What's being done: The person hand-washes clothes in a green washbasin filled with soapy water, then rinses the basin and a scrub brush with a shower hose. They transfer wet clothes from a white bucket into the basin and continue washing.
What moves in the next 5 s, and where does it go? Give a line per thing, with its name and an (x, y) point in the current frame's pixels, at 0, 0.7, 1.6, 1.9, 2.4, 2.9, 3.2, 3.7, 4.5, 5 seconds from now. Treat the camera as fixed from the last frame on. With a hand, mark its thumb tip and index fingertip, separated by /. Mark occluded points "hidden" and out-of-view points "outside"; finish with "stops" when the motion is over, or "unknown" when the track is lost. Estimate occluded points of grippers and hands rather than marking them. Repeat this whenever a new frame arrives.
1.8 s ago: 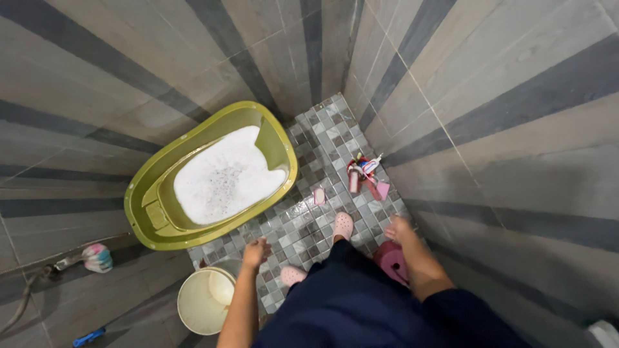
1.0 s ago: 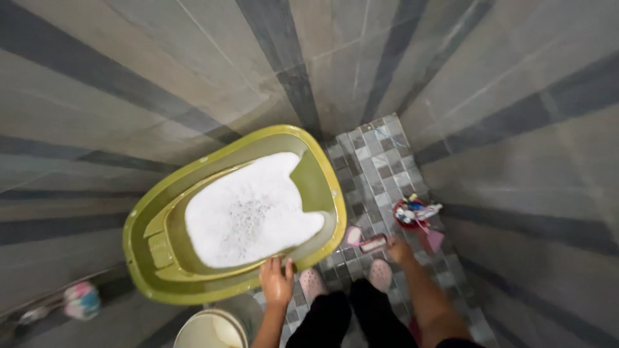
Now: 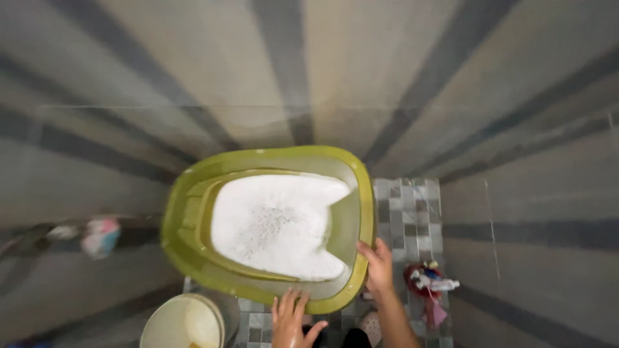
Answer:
green plastic washbasin: (271, 227) (158, 211) (88, 227) (84, 227) (99, 228) (164, 223) (229, 210) (223, 202) (116, 243) (116, 243)
left hand: (324, 321)/(306, 292) outside outside outside outside (86, 247)/(81, 239) (76, 205)/(88, 216) (63, 212)/(65, 223) (127, 205)/(115, 203) (162, 268)/(153, 267)
right hand: (361, 243)/(362, 238) (197, 199)/(204, 200) (100, 240)/(106, 232) (102, 239)/(108, 231) (176, 193)/(187, 182) (317, 206)/(343, 209) (328, 212)/(352, 217) (331, 202)/(350, 198) (217, 240)/(213, 230) (226, 242)/(227, 244)

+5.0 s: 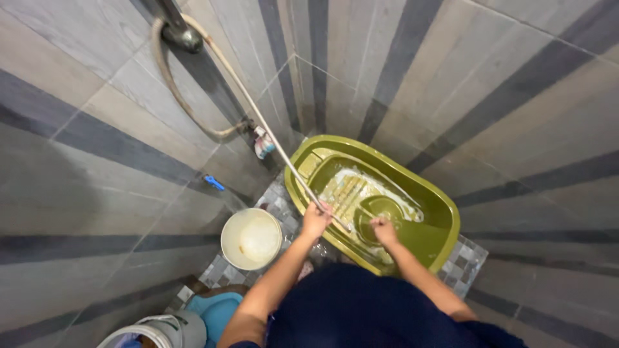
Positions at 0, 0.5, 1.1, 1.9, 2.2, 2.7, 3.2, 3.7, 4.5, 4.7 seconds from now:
metal shower hose: (257, 114) (260, 148) (170, 140) (204, 109) (243, 106) (259, 101) (267, 120) (342, 128) (360, 137) (350, 129)
left hand: (331, 209)/(326, 205) (337, 210)/(329, 207) (288, 177)/(290, 173) (341, 139)/(341, 137) (359, 141)/(358, 138) (358, 182)/(360, 177) (372, 178)/(366, 175) (401, 202)/(390, 200) (403, 212)/(390, 211) (409, 210)/(397, 209)
right hand: (369, 216)/(367, 217) (403, 176)/(390, 180) (325, 154)/(319, 149) (339, 127)/(339, 124) (363, 132)/(364, 127) (383, 145)/(380, 137) (387, 173)/(384, 163) (428, 148)/(415, 152) (392, 214)/(391, 212) (412, 209)/(408, 208)

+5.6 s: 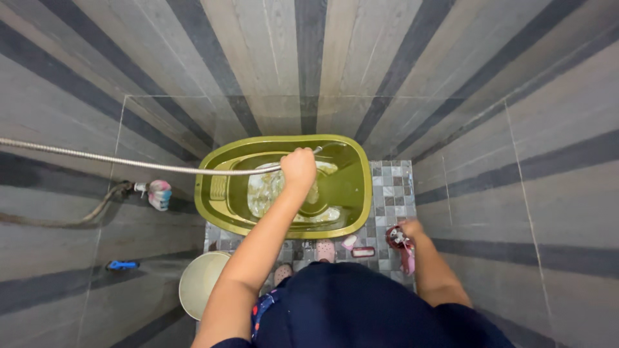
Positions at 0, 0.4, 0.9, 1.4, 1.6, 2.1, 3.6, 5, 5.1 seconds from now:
metal shower hose: (155, 166) (150, 173) (141, 192) (134, 204) (120, 213) (75, 243) (96, 235) (142, 218) (139, 215)
left hand: (306, 156)/(307, 160) (308, 185)/(306, 186) (296, 222)/(296, 221) (262, 240)/(262, 240) (237, 250)/(238, 249) (176, 259)/(178, 259) (223, 251)/(217, 254) (280, 237)/(274, 239) (285, 233)/(279, 236)
right hand: (394, 220)/(393, 224) (385, 257)/(382, 252) (374, 288)/(374, 290) (371, 263)/(367, 263) (355, 252)/(352, 253) (319, 241)/(318, 242) (258, 195)/(257, 204) (362, 200)/(359, 200) (363, 200)/(360, 199)

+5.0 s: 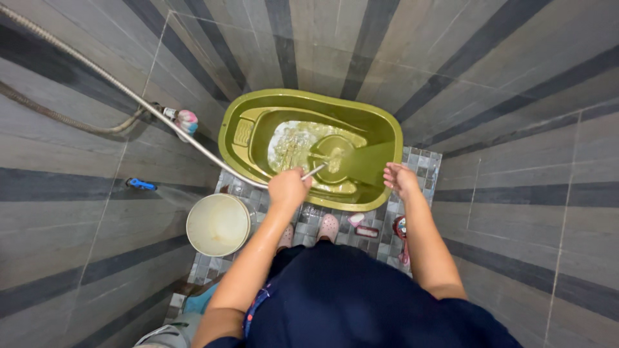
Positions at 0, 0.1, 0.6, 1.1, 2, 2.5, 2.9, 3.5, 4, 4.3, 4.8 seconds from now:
metal shower hose: (174, 128) (173, 123) (145, 123) (156, 127) (133, 136) (148, 133) (162, 122) (121, 138) (103, 158) (96, 153) (115, 149)
left hand: (309, 178)/(301, 179) (316, 175)/(308, 177) (278, 155)/(270, 158) (285, 155)/(277, 159) (235, 140)/(228, 148) (257, 137)/(250, 143) (287, 142)/(279, 146) (226, 156)/(220, 165) (191, 166)/(185, 173) (185, 173)/(180, 176) (223, 193)/(217, 192)
right hand: (390, 162)/(386, 161) (391, 161)/(388, 161) (396, 156)/(391, 156) (382, 148)/(376, 149) (372, 148)/(367, 149) (377, 150)/(372, 151) (381, 151)/(376, 150) (371, 153)/(367, 153) (334, 154)/(331, 155) (317, 155)/(314, 157) (307, 163)/(303, 166)

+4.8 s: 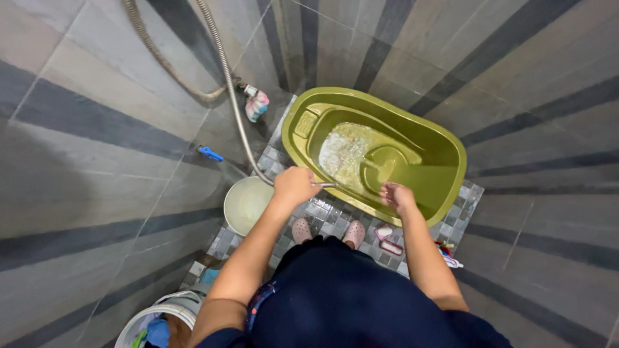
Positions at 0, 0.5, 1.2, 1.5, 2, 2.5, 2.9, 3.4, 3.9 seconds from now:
green plastic washbasin: (373, 157) (373, 157) (371, 163) (369, 165) (378, 150) (328, 133) (331, 112) (384, 138) (396, 173)
metal shower hose: (237, 116) (268, 115) (301, 106) (300, 111) (280, 113) (239, 120) (215, 113) (225, 102) (257, 95)
left hand: (319, 187)/(311, 183) (358, 194)/(347, 194) (410, 203)/(408, 203) (401, 201)/(400, 200) (371, 199)/(364, 196) (309, 203)/(303, 201) (277, 189)/(270, 189) (295, 186)/(286, 185) (349, 182)/(340, 182)
right hand: (386, 179)/(380, 180) (383, 158)/(382, 169) (448, 205)/(450, 207) (445, 216)/(445, 217) (445, 172)/(447, 171) (339, 146)/(347, 142) (324, 163)/(334, 161) (418, 177)/(428, 180) (445, 223)/(466, 220)

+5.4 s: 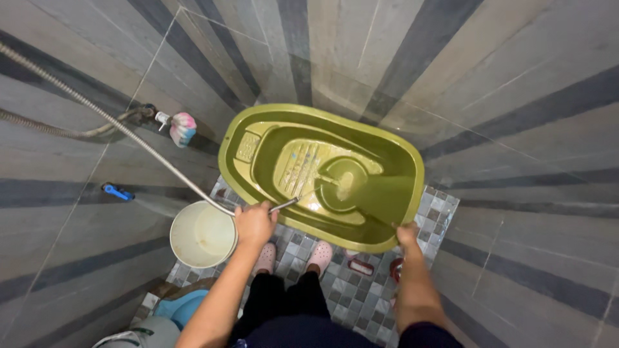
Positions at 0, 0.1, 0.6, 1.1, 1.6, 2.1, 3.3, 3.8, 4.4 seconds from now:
metal shower hose: (140, 143) (142, 146) (153, 136) (161, 145) (162, 162) (167, 164) (209, 124) stops
small cream bucket: (203, 234) (203, 234) (203, 234) (203, 234) (203, 234) (203, 234) (203, 234) (212, 236) (214, 243)
blue tap handle: (117, 192) (117, 192) (117, 192) (117, 192) (117, 192) (117, 192) (147, 183) (140, 164) hidden
left hand: (276, 213)/(269, 210) (276, 211)/(269, 210) (292, 225)/(285, 225) (260, 222)/(256, 224) (248, 229)/(242, 231) (221, 235)/(221, 236) (139, 202)/(120, 198) (230, 265)/(229, 264) (235, 271)/(235, 271)
right hand: (393, 219)/(399, 214) (392, 219)/(397, 212) (363, 188)/(364, 186) (312, 196)/(308, 194) (315, 206)/(310, 205) (287, 214)/(286, 217) (281, 233)/(279, 232) (330, 208)/(323, 201) (330, 210)/(321, 209)

